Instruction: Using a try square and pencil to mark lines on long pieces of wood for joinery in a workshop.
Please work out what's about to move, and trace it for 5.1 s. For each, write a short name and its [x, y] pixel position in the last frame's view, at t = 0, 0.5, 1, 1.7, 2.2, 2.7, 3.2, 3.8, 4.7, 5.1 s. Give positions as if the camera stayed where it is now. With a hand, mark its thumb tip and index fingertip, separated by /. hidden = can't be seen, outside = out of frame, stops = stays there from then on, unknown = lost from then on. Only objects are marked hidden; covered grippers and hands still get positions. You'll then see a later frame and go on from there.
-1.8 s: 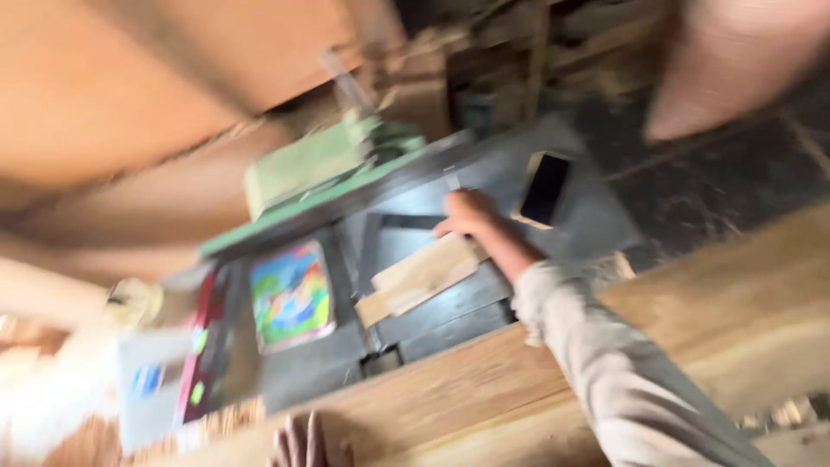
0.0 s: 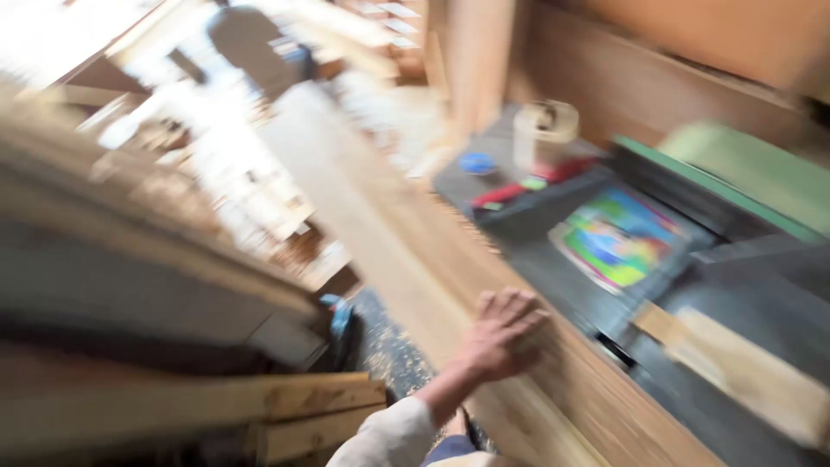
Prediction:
black try square: hidden [503, 303] [297, 249] [283, 169] [258, 145] [236, 133] [245, 133] [252, 136] [257, 119] [254, 141]
pencil: hidden hidden [295, 244] [311, 234] [240, 198] [228, 186] [235, 180] [233, 170] [247, 137] [273, 113]
left hand: [538, 357]/[540, 313] [422, 323]/[434, 299] [285, 289]/[293, 287] [260, 195]/[266, 201] [250, 182]/[254, 188] [227, 179]/[227, 191] [237, 181]/[250, 169] [238, 178]/[250, 171] [236, 177]/[246, 170] [238, 184]/[250, 174]

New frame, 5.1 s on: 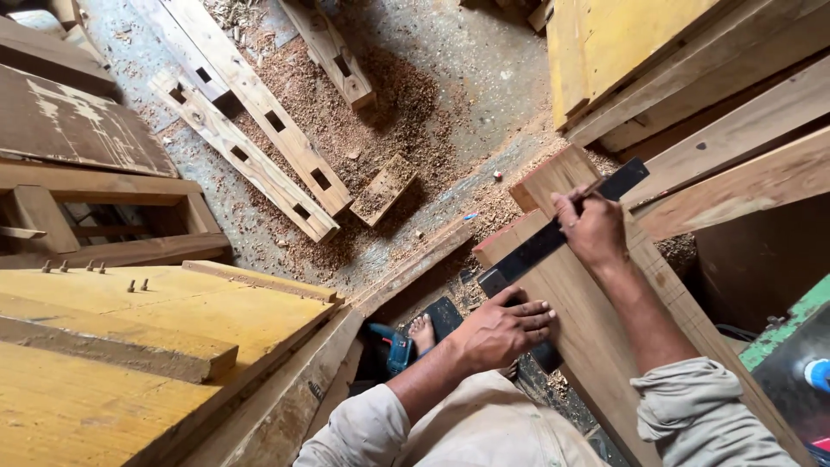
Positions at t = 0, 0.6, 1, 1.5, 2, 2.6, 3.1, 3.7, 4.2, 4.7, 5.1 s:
black try square: [538, 245] [526, 247] [546, 247] [553, 260] [563, 259] [562, 255] [558, 262] [553, 263] [554, 259] [558, 261] [581, 245]
pencil: [586, 192] [567, 212] [630, 368] [612, 371] [680, 359] [706, 314] [693, 364] [581, 410] [583, 410] [621, 383] [568, 266]
long darker-grained wooden plank: [694, 331] [694, 331] [694, 331] [694, 331] [729, 418] [662, 340] [677, 328] stops
left hand: [523, 345]/[549, 331] [520, 338]/[543, 323] [525, 344]/[549, 329] [536, 358]/[557, 342] [532, 359]/[557, 347] [528, 358]/[553, 345] [533, 371]/[552, 350] [533, 369]/[557, 352] stops
right hand: [552, 200]/[559, 214] [541, 205]/[546, 212] [621, 338]/[630, 327] [604, 356]/[618, 348] [653, 336]/[696, 328] [693, 297]/[685, 304] [677, 339]/[675, 336] [554, 396]/[566, 385] [550, 392]/[565, 382] [601, 352]/[598, 333] [532, 271]/[532, 277]

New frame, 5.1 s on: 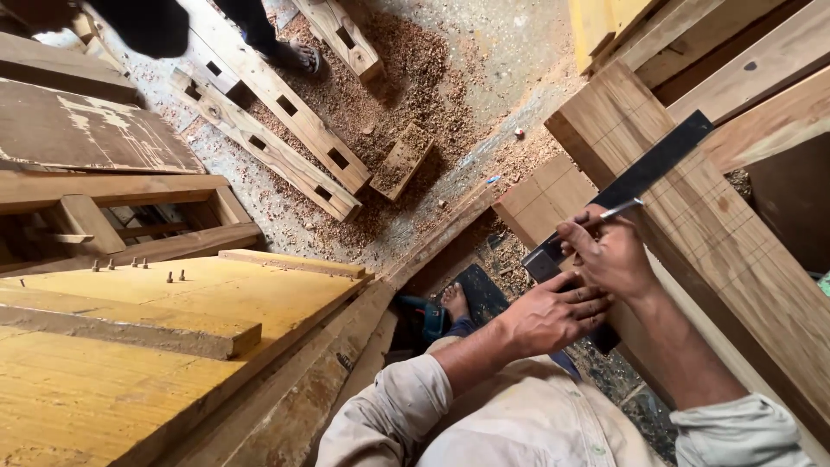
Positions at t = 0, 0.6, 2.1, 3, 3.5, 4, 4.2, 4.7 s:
black try square: [617, 192] [618, 191] [597, 220] [594, 223] [622, 203] [625, 204] [629, 206] [609, 211]
pencil: [604, 215] [576, 213] [631, 333] [655, 384] [603, 230] [584, 227] [594, 226] [572, 251]
left hand: [581, 326]/[602, 311] [582, 323]/[600, 308] [582, 335]/[605, 319] [584, 337]/[612, 322] [589, 336]/[612, 324] [592, 338]/[612, 325] [590, 340]/[613, 327] [572, 337]/[581, 333]
right hand: [565, 226]/[565, 233] [541, 223]/[549, 232] [612, 308]/[620, 297] [636, 351]/[643, 331] [568, 239]/[568, 245] [555, 237]/[558, 241] [558, 235]/[565, 241] [545, 264]/[553, 258]

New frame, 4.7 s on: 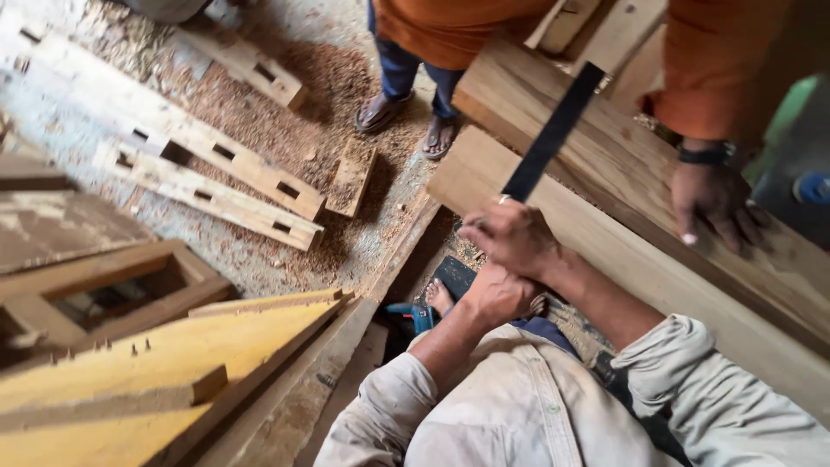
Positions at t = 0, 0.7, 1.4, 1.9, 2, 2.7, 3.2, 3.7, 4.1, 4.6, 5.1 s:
black try square: [529, 171] [535, 192] [531, 194] [544, 190] [547, 193] hidden hidden [577, 144] [528, 168] [538, 142] [532, 136]
pencil: [490, 211] [602, 327] [597, 333] [607, 331] [605, 344] outside outside [821, 374] [631, 223] [521, 164] [513, 160]
left hand: [528, 295]/[537, 289] [553, 307]/[573, 277] [552, 300]/[571, 278] [558, 300]/[578, 281] [554, 310]/[576, 285] [598, 202]/[676, 218] [640, 160]/[721, 185] [540, 265]/[575, 249] [536, 269]/[561, 249] [536, 271]/[559, 253] [542, 264]/[556, 249]
right hand: [469, 229]/[476, 223] [583, 316]/[592, 317] [570, 318]/[588, 318] [581, 320]/[593, 315] [585, 326]/[595, 317] outside outside [818, 323]/[795, 307] [590, 218]/[586, 215] [496, 178]/[503, 186] [487, 175]/[493, 182]

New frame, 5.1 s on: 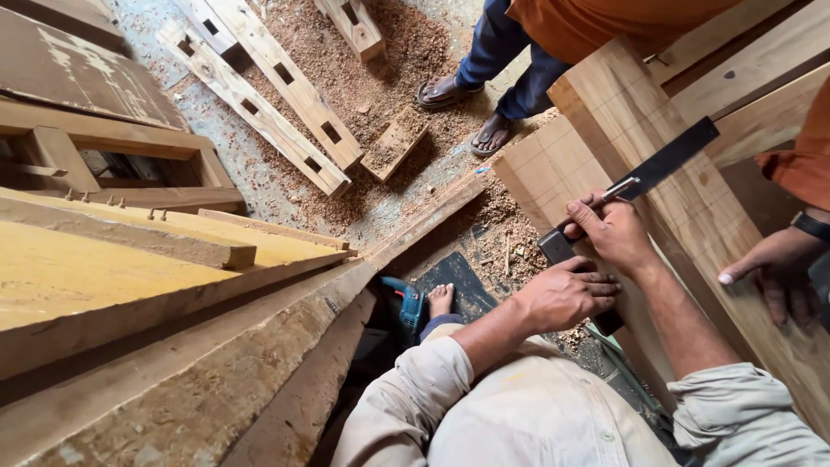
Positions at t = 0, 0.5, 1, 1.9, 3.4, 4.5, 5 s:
black try square: [629, 185] [633, 184] [639, 181] [634, 181] [625, 197] [585, 169] hidden
pencil: [603, 201] [605, 199] [610, 194] [615, 188] [634, 239] [668, 354] hidden
left hand: [594, 309]/[612, 300] [596, 309]/[613, 298] [596, 309]/[611, 298] [594, 309]/[611, 299] [613, 303]/[627, 295] [550, 266]/[595, 255] unknown
right hand: [571, 206]/[572, 216] [573, 205]/[573, 213] [576, 203]/[575, 212] [579, 198]/[581, 207] [610, 225]/[608, 220] [661, 337]/[683, 321] unknown

